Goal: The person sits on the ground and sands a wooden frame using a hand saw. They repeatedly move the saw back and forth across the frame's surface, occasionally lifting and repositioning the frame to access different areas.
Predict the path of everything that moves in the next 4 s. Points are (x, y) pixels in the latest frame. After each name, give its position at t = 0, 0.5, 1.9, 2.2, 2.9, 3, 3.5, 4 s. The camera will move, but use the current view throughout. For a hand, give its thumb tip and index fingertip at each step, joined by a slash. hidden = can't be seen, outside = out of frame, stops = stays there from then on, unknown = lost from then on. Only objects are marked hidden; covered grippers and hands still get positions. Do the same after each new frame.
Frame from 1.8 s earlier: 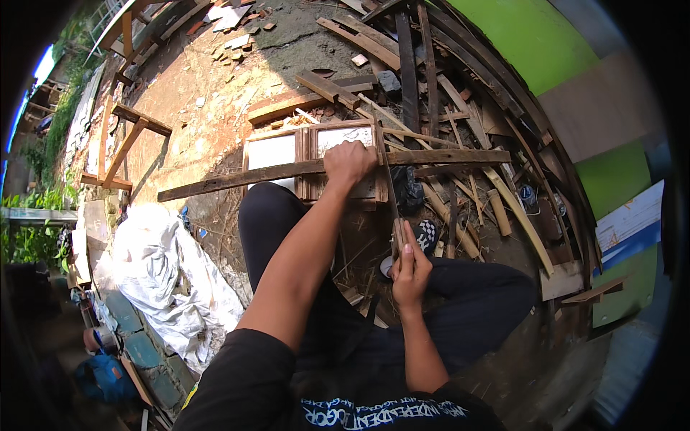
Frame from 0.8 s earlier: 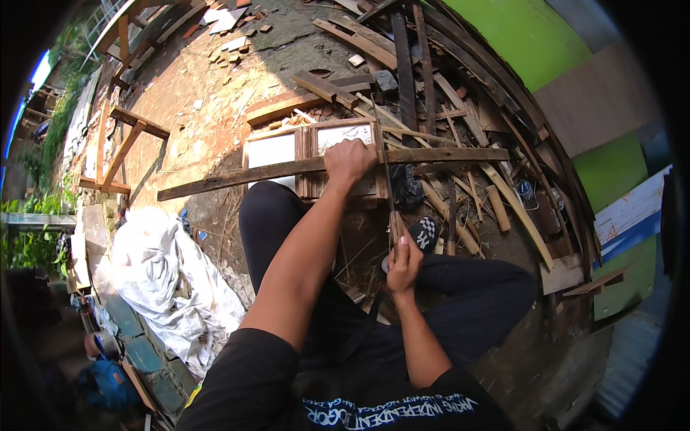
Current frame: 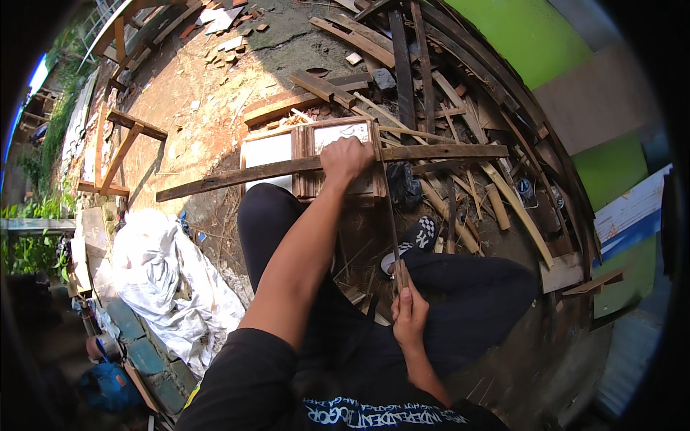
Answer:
hand saw with wooden handle: (394, 232) (391, 223) (392, 229) (388, 217) (390, 226) (383, 202) (393, 198) (389, 194)
right hand: (406, 287)/(401, 270) (404, 277)/(400, 260) (405, 287)/(407, 266) (400, 263)/(402, 244) (403, 273)/(405, 254) (391, 248)/(393, 230) (401, 232)/(404, 213) (399, 227)/(401, 209)

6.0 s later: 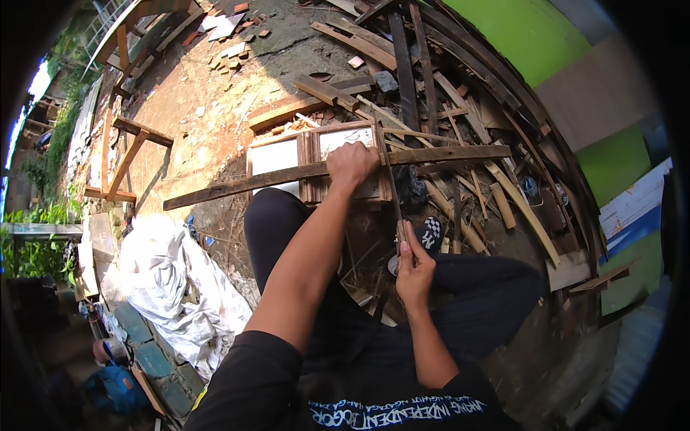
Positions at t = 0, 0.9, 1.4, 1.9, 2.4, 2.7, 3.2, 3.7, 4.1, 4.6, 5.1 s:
hand saw with wooden handle: (397, 206) (396, 190) (392, 182) (393, 182) (398, 224) (393, 201) (393, 214) (397, 224) (391, 193) (391, 199) (394, 211)
long dark wooden plank: (337, 167) (341, 160) (337, 161) (337, 157) stops
left hand: (370, 148)/(357, 157) (373, 144)/(360, 152) (368, 144)/(356, 152) (369, 140)/(357, 146) (365, 135)/(353, 142) (362, 140)/(351, 147) (359, 134)/(348, 143) (363, 132)/(351, 138) unknown
right hand: (403, 242)/(407, 224) (402, 224)/(409, 205) (395, 213)/(402, 192) (393, 226)/(392, 237) (399, 293)/(402, 303) (396, 256)/(398, 271) (396, 283)/(398, 294) (400, 296)/(400, 303) (391, 244)/(394, 257) (392, 253)/(395, 265) (396, 270)/(399, 282)

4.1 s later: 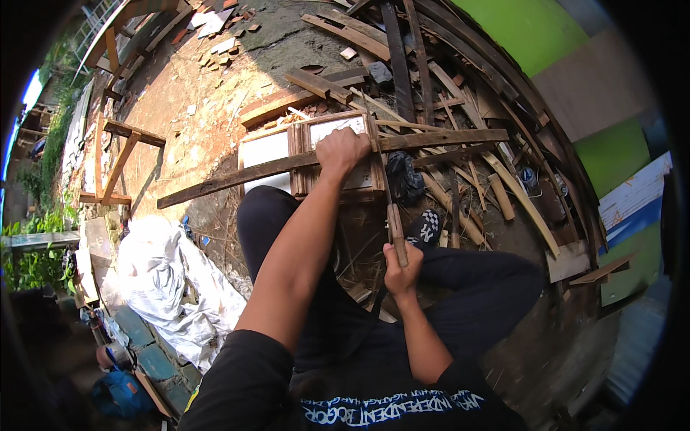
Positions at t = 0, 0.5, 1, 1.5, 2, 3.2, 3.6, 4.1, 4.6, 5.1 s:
hand saw with wooden handle: (388, 193) (389, 199) (392, 211) (392, 210) (392, 219) (386, 170) (393, 218) (395, 199) (403, 190) (421, 187)
long dark wooden plank: (329, 152) (329, 156) (329, 152) (329, 156) (329, 151) (331, 154) (331, 149) (334, 153) (331, 149) (341, 112)
right hand: (389, 245)/(392, 258) (390, 254)/(393, 267) (395, 271)/(398, 283) (396, 267)/(397, 280) (397, 285)/(397, 293) (396, 209)/(389, 220) (405, 266)/(398, 288) (408, 246)/(402, 269) (422, 240)/(422, 261) (450, 249)/(442, 267)

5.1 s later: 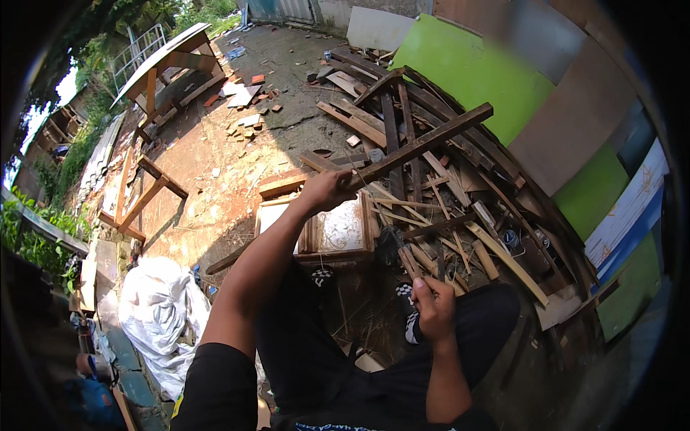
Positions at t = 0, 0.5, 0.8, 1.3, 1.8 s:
hand saw with wooden handle: (395, 235) (436, 137) (449, 124) (423, 145) (439, 145)
long dark wooden plank: (341, 186) (353, 190) (344, 201) (345, 208) (349, 210)
left hand: (358, 196)/(346, 182) (370, 196)/(362, 188) (378, 209)/(366, 202) (375, 222)/(361, 210) (383, 223)/(376, 207)
right hand: (418, 280)/(416, 299) (454, 193)/(453, 207) (445, 183)/(447, 174) (433, 190)/(441, 188) (445, 186)/(450, 186)

